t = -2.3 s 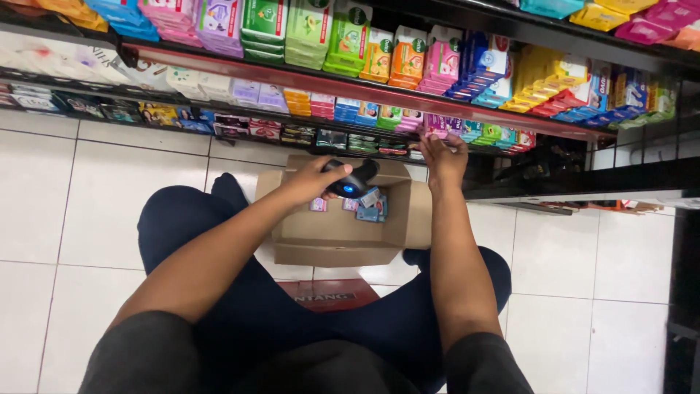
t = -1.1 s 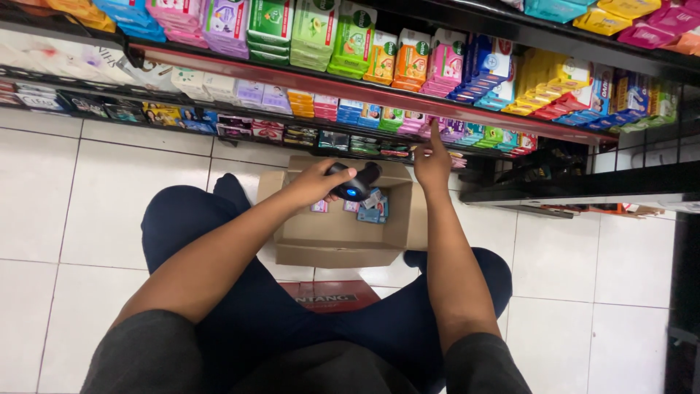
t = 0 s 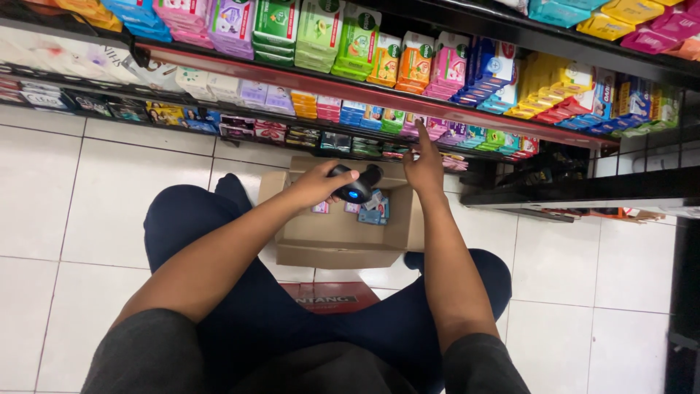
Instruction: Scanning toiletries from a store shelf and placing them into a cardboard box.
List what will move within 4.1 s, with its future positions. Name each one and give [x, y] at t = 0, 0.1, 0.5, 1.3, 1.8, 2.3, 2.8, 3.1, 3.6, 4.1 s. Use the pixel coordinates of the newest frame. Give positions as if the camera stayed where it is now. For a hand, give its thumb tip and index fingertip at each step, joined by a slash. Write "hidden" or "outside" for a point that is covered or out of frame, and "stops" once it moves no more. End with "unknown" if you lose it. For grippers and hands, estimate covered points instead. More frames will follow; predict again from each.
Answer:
black barcode scanner: [354, 185] [354, 185] [354, 185] [352, 187] [390, 193] [384, 174] [385, 180] [385, 176] [380, 187] [363, 184]
light blue soap box: [373, 200] [373, 200] [373, 200] [373, 200] [373, 200] [373, 200] [362, 169] [391, 156] [337, 143] [328, 162]
left hand: [356, 174]/[347, 181] [356, 174]/[347, 181] [357, 175]/[347, 180] [355, 177]/[352, 184] [311, 243]/[310, 232] [356, 224]/[358, 215] [344, 233]/[353, 220] [358, 222]/[368, 202] [319, 157]/[311, 131] [331, 166]/[332, 150]
right hand: [408, 154]/[419, 120] [406, 153]/[420, 118] [389, 161]/[399, 120] [354, 201]/[354, 178] [383, 195]/[404, 210] [378, 175]/[399, 195] [381, 181]/[399, 199] [384, 176]/[394, 191] [392, 176]/[383, 202] [366, 199]/[363, 182]

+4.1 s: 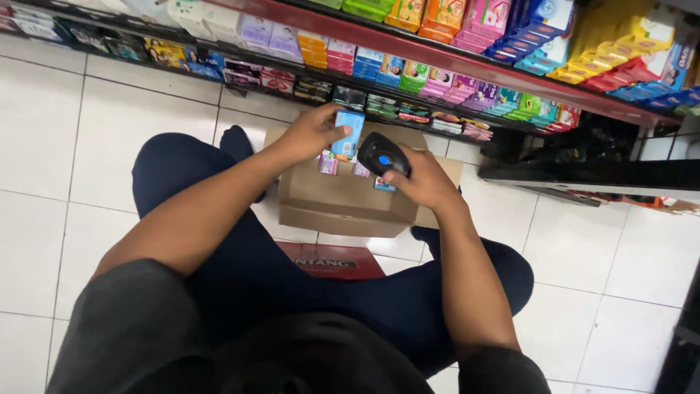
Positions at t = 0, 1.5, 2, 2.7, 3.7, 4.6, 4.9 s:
black barcode scanner: [383, 156] [378, 161] [378, 161] [377, 162] [366, 176] [398, 141] [419, 136]
light blue soap box: [347, 134] [343, 131] [344, 133] [346, 135] [363, 129] [365, 128] [376, 106]
left hand: [350, 133]/[353, 115] [348, 130]/[345, 117] [349, 130]/[345, 119] [349, 132]/[345, 123] [353, 113]/[358, 122] [361, 144]/[364, 128] [369, 125]/[363, 109]
right hand: [385, 174]/[384, 154] [374, 183]/[385, 156] [373, 182]/[388, 162] [371, 183]/[388, 163] [371, 183]/[360, 166] [413, 147]/[400, 127] [433, 139]/[418, 114]

